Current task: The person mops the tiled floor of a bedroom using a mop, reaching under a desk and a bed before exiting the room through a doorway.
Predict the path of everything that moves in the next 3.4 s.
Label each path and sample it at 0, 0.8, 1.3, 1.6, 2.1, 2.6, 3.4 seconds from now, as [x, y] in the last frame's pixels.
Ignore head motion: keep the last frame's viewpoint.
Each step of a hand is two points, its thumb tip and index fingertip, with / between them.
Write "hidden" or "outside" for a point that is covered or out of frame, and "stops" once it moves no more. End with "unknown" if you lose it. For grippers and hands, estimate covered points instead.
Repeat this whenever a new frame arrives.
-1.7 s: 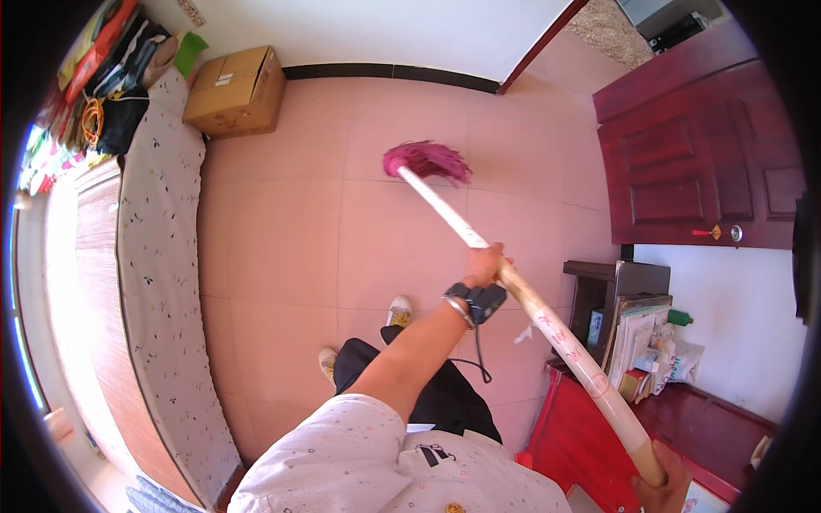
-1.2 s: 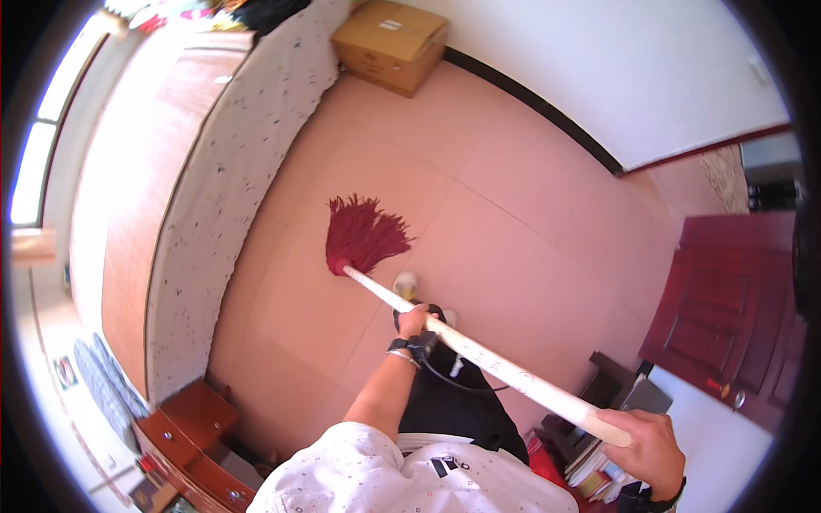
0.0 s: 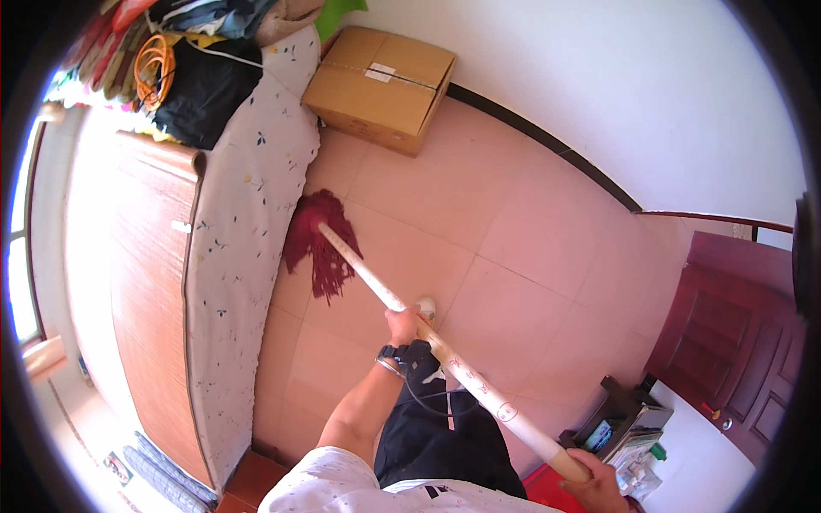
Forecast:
red string mop with wooden handle: [378, 289] [413, 251] [511, 319] [552, 342] [541, 343] [468, 295] [383, 259]
left hand: [415, 305]/[417, 311] [430, 278]/[414, 274] [506, 345]/[493, 337] [541, 371]/[529, 361] [548, 361]/[534, 359] [493, 312]/[484, 314] [399, 272]/[399, 277]
right hand: [566, 481]/[570, 455] [530, 478]/[529, 455] outside/[552, 501] outside outside/[607, 503] [612, 492]/[617, 467] [571, 450]/[567, 416]

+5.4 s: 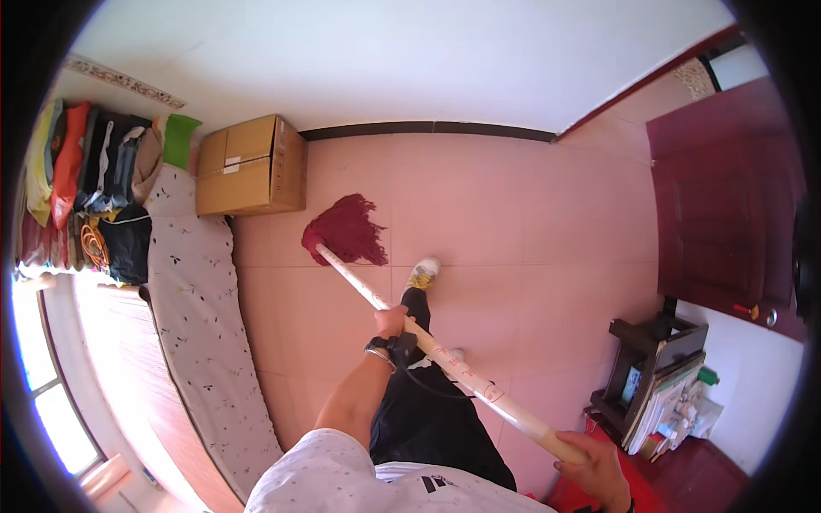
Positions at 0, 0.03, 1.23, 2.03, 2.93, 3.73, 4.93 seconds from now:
red string mop with wooden handle: [366, 291] [362, 282] [360, 195] [503, 224] [499, 271] [564, 349] [510, 283]
left hand: [405, 308]/[402, 314] [403, 301]/[397, 307] [390, 232]/[371, 233] [503, 270]/[487, 258] [508, 321]/[496, 314] [543, 386]/[540, 385] [493, 302]/[490, 305]
right hand: [559, 467]/[564, 438] [559, 460]/[565, 429] [523, 407]/[523, 383] [544, 467]/[548, 452] outside/[537, 500] outside [633, 442]/[641, 418]

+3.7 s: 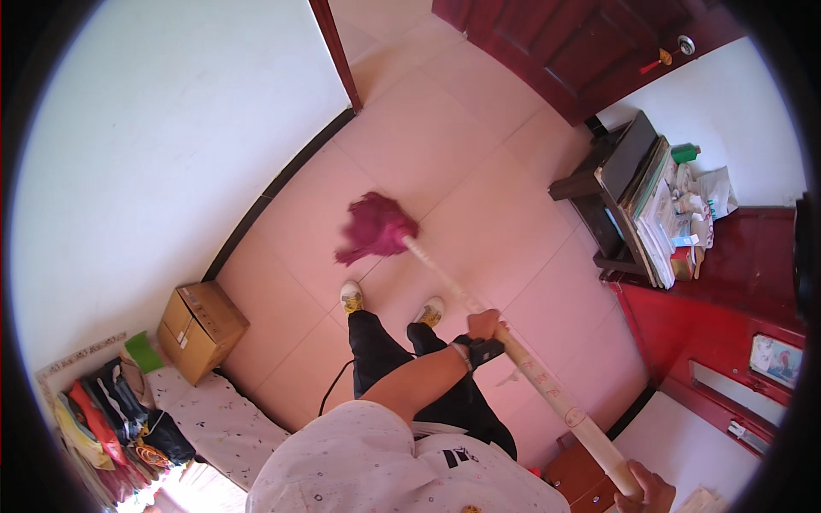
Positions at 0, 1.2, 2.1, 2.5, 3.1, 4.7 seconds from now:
red string mop with wooden handle: [458, 290] [350, 285] [429, 137] [443, 167] [372, 255] [439, 152]
left hand: [499, 319]/[497, 320] [393, 289]/[393, 294] [457, 192]/[455, 198] [479, 215]/[478, 220] [452, 281]/[451, 284] [430, 207]/[428, 210]
right hand: [620, 492]/[635, 464] [563, 355]/[551, 323] [516, 381]/[550, 331] [560, 444]/[568, 426] [634, 396]/[635, 381] [484, 403]/[518, 373]

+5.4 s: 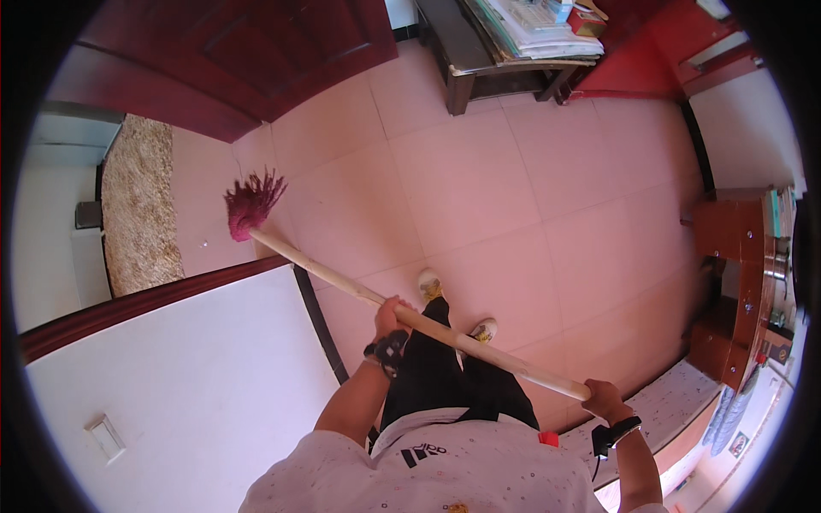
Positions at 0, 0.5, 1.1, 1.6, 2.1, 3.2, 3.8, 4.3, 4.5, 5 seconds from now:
red string mop with wooden handle: [348, 285] [397, 283] [573, 317] [573, 343] [496, 288] [271, 245] [330, 236] [496, 210] [540, 226] [499, 197]
left hand: [391, 296]/[395, 299] [430, 292]/[430, 300] [576, 340]/[572, 344] [578, 367]/[575, 370] [525, 307]/[525, 311] [312, 248]/[313, 250] [380, 244]/[382, 247] [544, 240]/[544, 244] [578, 262]/[578, 267] [560, 229]/[561, 235]
right hand: [584, 400]/[583, 392] [579, 444]/[579, 440] outside outside [639, 496]/[646, 466] [509, 305]/[499, 287] [590, 351]/[590, 342] [670, 440]/[677, 423] [669, 467]/[684, 434] [706, 405]/[707, 358]

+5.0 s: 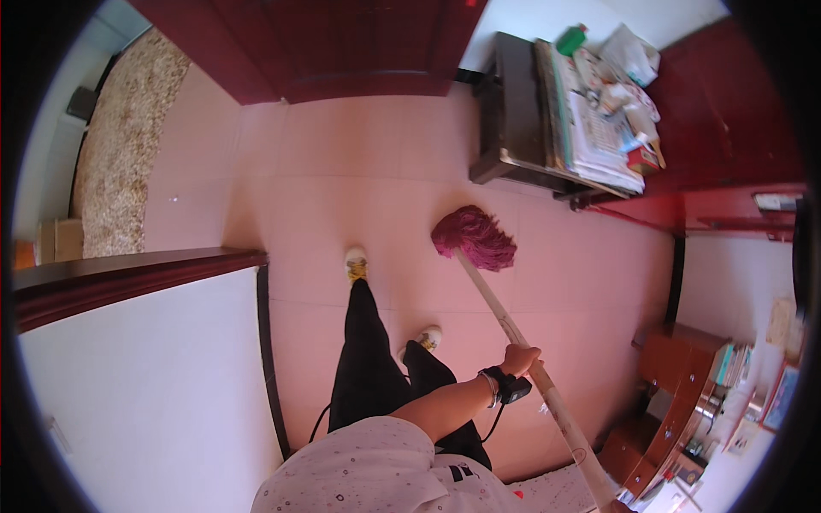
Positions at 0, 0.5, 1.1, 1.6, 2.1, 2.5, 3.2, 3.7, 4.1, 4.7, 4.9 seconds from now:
red string mop with wooden handle: [500, 314] [347, 213] [219, 220] [259, 230] [351, 191] [477, 149] [331, 116] [202, 168] [192, 218] [192, 194] [228, 151]
left hand: [536, 352]/[534, 357] [417, 230]/[421, 236] [274, 229]/[278, 233] [312, 242]/[314, 246] [410, 224]/[407, 226] [526, 184]/[527, 192] [401, 122]/[406, 128] [254, 161]/[259, 164] [240, 207]/[244, 208] [233, 179]/[236, 181] [270, 138]/[276, 139]
right hand: outside/[618, 505] [637, 378]/[622, 330] [374, 240]/[341, 218] [530, 316]/[531, 303] [608, 369]/[610, 361] [688, 379]/[698, 339] [621, 90]/[575, 66] [330, 47]/[317, 55] [346, 101]/[334, 99] [482, 140]/[482, 134] [545, 141]/[543, 133]

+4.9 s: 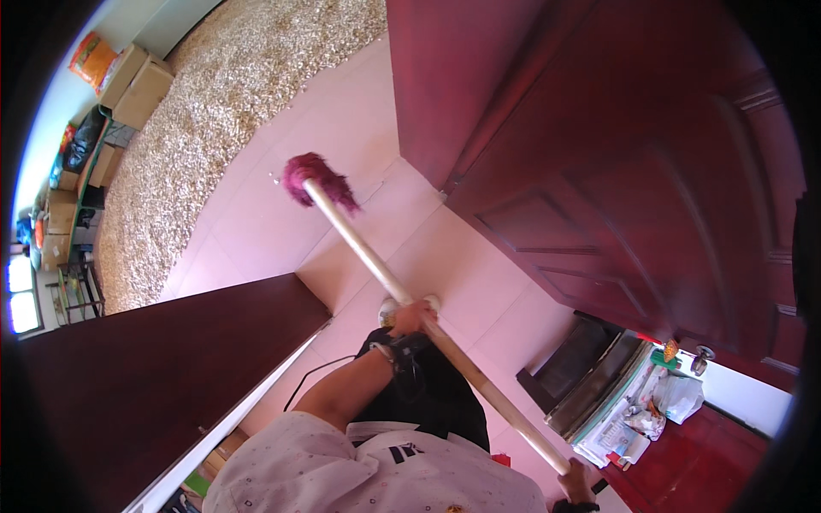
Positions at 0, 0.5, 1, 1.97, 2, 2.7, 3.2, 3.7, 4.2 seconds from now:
red string mop with wooden handle: [376, 265] [479, 264] [420, 234] [314, 174] [306, 171] [219, 255] [227, 260] [310, 160] [347, 96]
left hand: [423, 303]/[427, 308] [506, 297]/[505, 303] [462, 270]/[461, 276] [370, 179]/[374, 184] [362, 175]/[367, 179] [267, 262]/[271, 264] [274, 260]/[276, 263] [352, 174]/[355, 178] [406, 121]/[407, 128]
right hand: [561, 475]/[566, 469] [590, 490]/[602, 458] [588, 460]/[595, 424] [537, 189]/[535, 157] [503, 151]/[507, 127] [327, 177]/[307, 171] [452, 208]/[454, 202] [574, 279]/[575, 265] [493, 214]/[482, 166]

